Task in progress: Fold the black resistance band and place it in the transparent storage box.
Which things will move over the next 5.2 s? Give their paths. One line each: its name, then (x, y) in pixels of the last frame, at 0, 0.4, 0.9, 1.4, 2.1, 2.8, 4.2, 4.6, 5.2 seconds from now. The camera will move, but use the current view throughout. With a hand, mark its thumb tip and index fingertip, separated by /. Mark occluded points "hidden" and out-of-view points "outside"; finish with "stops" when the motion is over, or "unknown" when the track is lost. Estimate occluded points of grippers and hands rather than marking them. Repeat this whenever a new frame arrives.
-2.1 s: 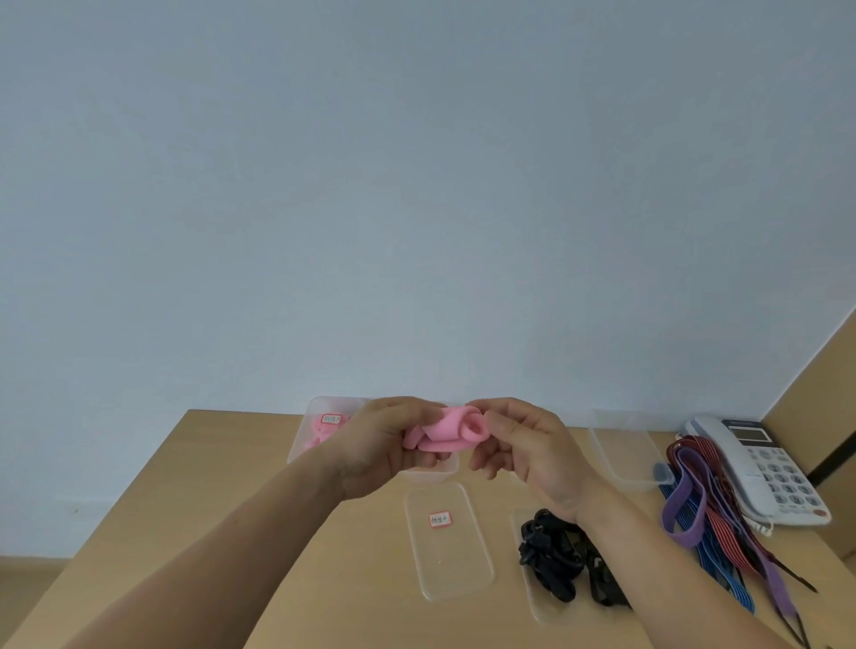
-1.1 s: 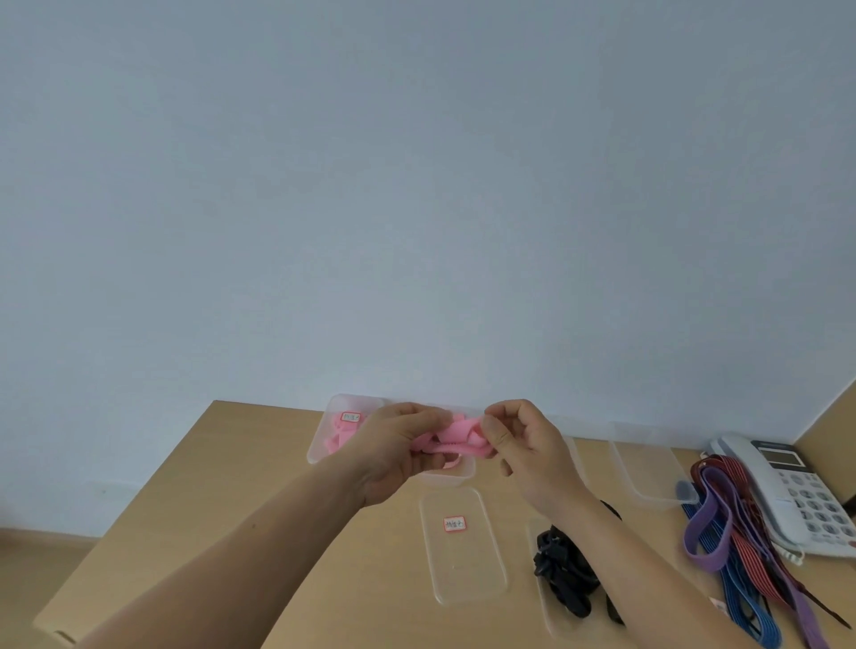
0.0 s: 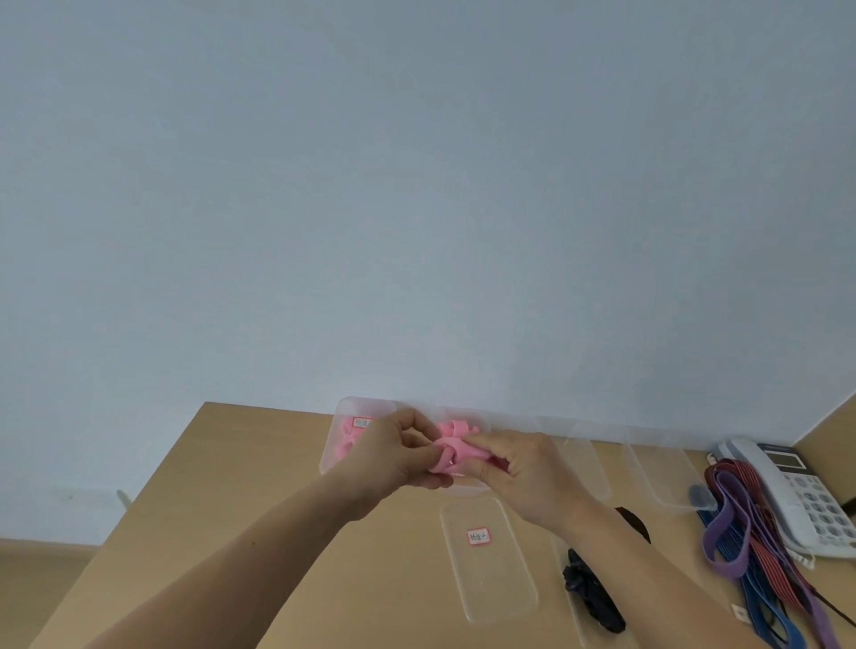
pink resistance band: (457, 456) (442, 452) (464, 437) (476, 439) (458, 460) (453, 465) (470, 466) (472, 468) (474, 472)
left hand: (448, 451)/(435, 443) (436, 454)/(435, 449) (454, 432)/(450, 433) (476, 434)/(462, 424) (431, 462)/(438, 445) (444, 468)/(447, 460) (452, 483)/(458, 466) (461, 475)/(461, 453) (456, 504)/(457, 467)
right hand: (457, 463)/(452, 433) (443, 459)/(445, 443) (464, 440)/(459, 419) (479, 441)/(470, 430) (462, 472)/(476, 465) (454, 474)/(453, 461) (480, 459)/(478, 461) (477, 466)/(474, 464) (490, 498)/(486, 478)

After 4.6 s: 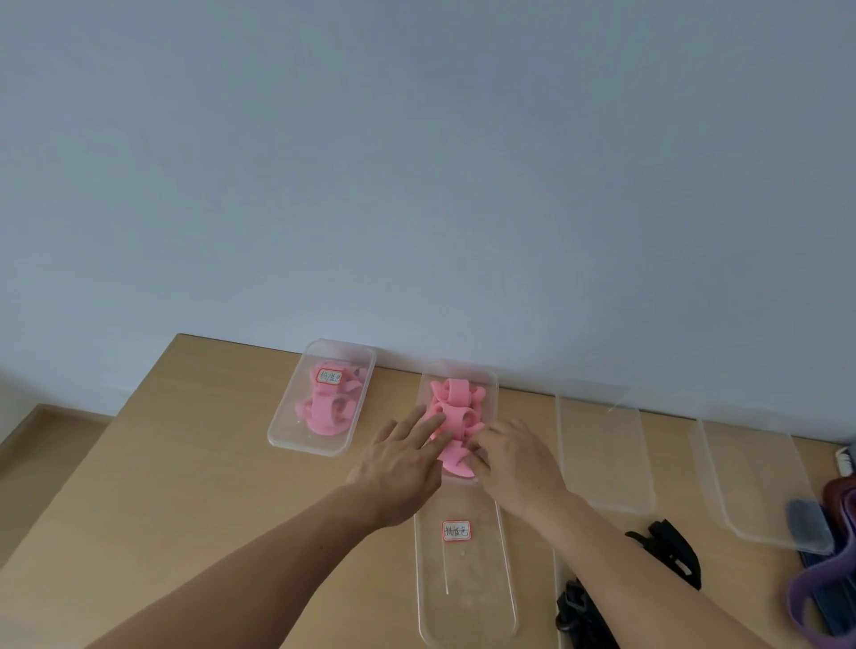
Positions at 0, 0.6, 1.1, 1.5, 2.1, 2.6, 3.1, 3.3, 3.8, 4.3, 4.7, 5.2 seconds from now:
transparent lid with label: (464, 557) (464, 557) (460, 552) (440, 584) (446, 458) (456, 418) (458, 424) (465, 425) (469, 425) stops
left hand: (440, 458)/(449, 424) (418, 505)/(430, 453) (390, 565)/(407, 519) (379, 563)/(388, 514) (393, 423)/(401, 396) (414, 399)/(418, 390) (420, 399)/(417, 383) (447, 398)/(453, 362) (484, 421)/(463, 370) (485, 423)/(461, 376) (478, 412)/(458, 368) (478, 410)/(460, 369)
right hand: (463, 449)/(462, 442) (464, 504)/(466, 472) (436, 586)/(507, 567) (455, 609)/(478, 626) (480, 425)/(472, 453) (484, 389)/(484, 402) (492, 400)/(496, 406) (490, 393)/(497, 409) (495, 388)/(502, 408) (498, 368)/(494, 385) (493, 415)/(492, 428) (488, 474)/(491, 481)

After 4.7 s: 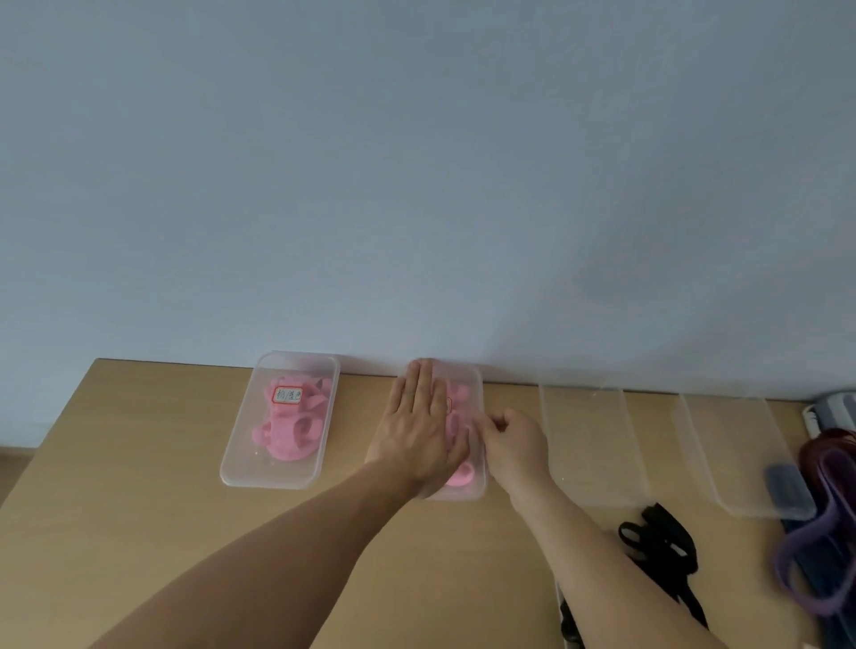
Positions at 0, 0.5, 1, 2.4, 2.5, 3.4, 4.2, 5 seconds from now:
transparent lid with label: (456, 428) (455, 433) (442, 433) (481, 515) stops
black resistance band with hooks: (665, 562) (665, 562) (665, 562) (624, 554) (617, 547) (719, 482) (750, 386) (719, 471)
left hand: (462, 419)/(435, 370) (461, 417)/(436, 370) (456, 433)/(414, 381) (632, 602)/(630, 550) (635, 601)/(629, 548) outside outside unknown
right hand: (477, 418)/(477, 431) (478, 484)/(482, 491) (471, 475)/(475, 488) (684, 630)/(690, 586) (671, 641)/(685, 591) outside unknown

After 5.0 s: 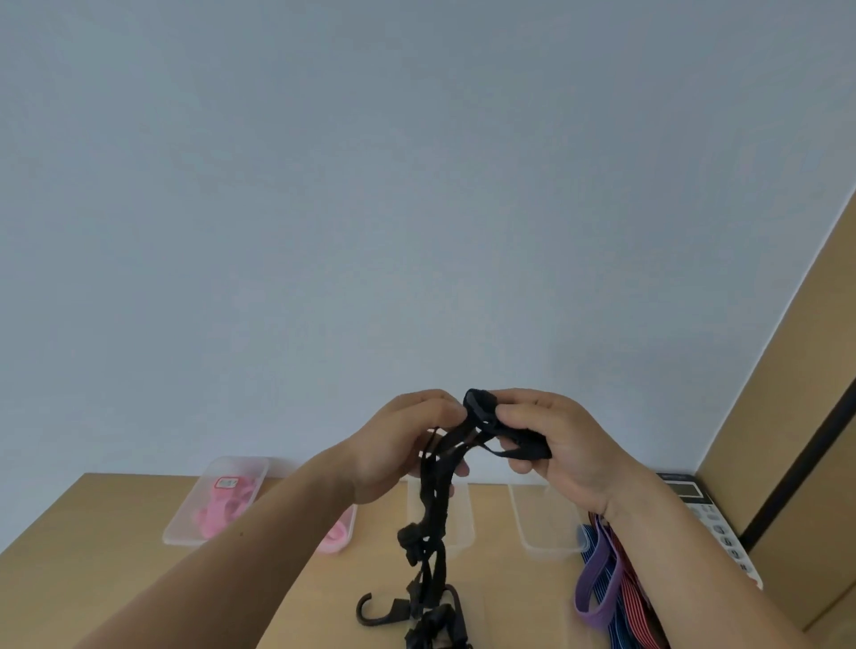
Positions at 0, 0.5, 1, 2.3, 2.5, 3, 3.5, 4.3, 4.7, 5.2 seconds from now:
black resistance band with hooks: (444, 462) (456, 469) (456, 454) (428, 376) (461, 426) (469, 408) (440, 415) (448, 393) (439, 393) (450, 404)
left hand: (464, 416)/(467, 435) (454, 444)/(473, 443) (449, 429)/(455, 410) (443, 399)/(428, 404) (465, 412)/(467, 398) (411, 225)/(413, 271) (418, 305)/(432, 304) (431, 351)/(434, 369) (423, 353)/(436, 372) (390, 374)/(419, 315)
right hand: (495, 415)/(467, 414) (493, 429)/(476, 417) (483, 414)/(470, 419) (580, 244)/(568, 258) (520, 250)/(512, 266) (444, 300)/(432, 317) (430, 329)/(412, 357) (441, 322)/(413, 331) (435, 332)/(417, 356) (424, 335)/(403, 371)

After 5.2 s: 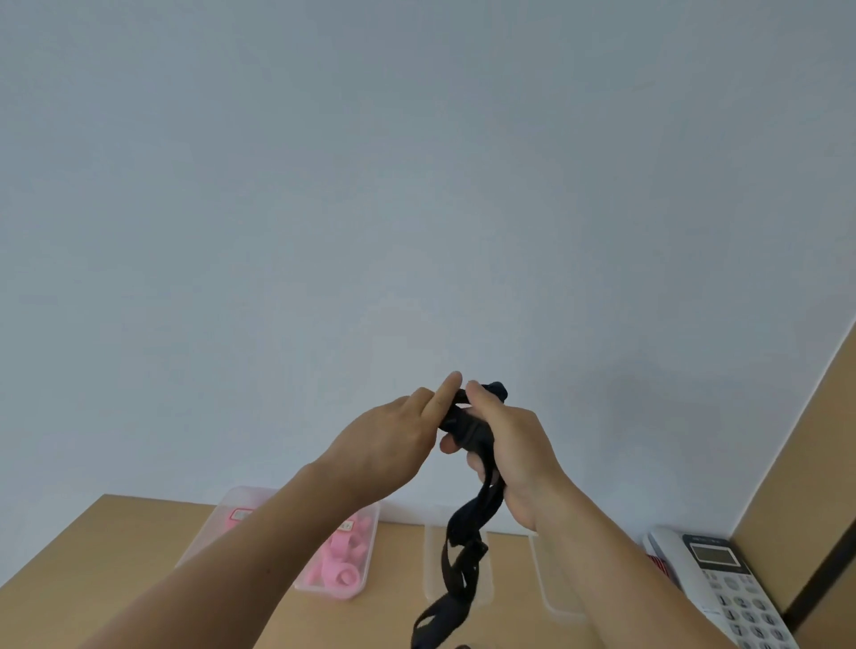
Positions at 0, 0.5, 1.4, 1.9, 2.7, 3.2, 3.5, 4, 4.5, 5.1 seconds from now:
black resistance band with hooks: (484, 455) (493, 443) (482, 428) (477, 421) (472, 417) (447, 428) (448, 450) (457, 419) (455, 414) (448, 428)
left hand: (423, 419)/(455, 362) (423, 424)/(464, 386) (435, 413)/(455, 433) (440, 406)/(458, 425) (440, 405)/(433, 363) (418, 411)/(442, 394) (390, 432)/(453, 397) (427, 432)/(404, 354) (427, 417)/(438, 438) (420, 433)/(413, 372)
right hand: (462, 383)/(438, 418) (461, 382)/(452, 416) (461, 407)/(456, 430) (461, 397)/(454, 419) (468, 387)/(444, 409) (442, 415)/(439, 462) (452, 396)/(418, 449) (439, 420)/(430, 447) (443, 417)/(437, 453) (448, 406)/(419, 438)

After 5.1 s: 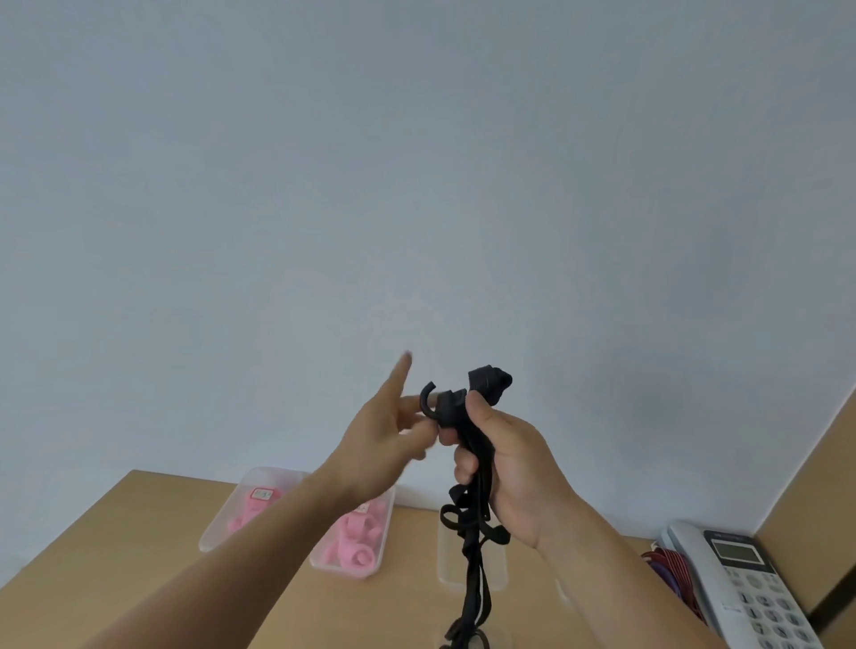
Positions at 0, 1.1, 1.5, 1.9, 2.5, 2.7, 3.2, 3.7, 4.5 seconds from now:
black resistance band with hooks: (465, 415) (473, 427) (471, 422) (460, 399) (469, 414) (462, 406) (443, 405) (465, 426) (441, 418)
left hand: (437, 420)/(430, 358) (421, 416)/(457, 388) (454, 406)/(476, 426) (444, 399)/(462, 385) (432, 415)/(465, 389) (443, 404)/(445, 378) (444, 413)/(444, 377) (415, 431)/(464, 392) (437, 431)/(449, 402)
right hand: (466, 393)/(435, 425) (465, 387)/(440, 422) (466, 398)/(445, 422) (459, 392)/(444, 433) (469, 385)/(438, 424) (468, 393)/(448, 428) (455, 406)/(448, 441) (462, 395)/(442, 436) (458, 416)/(452, 451)

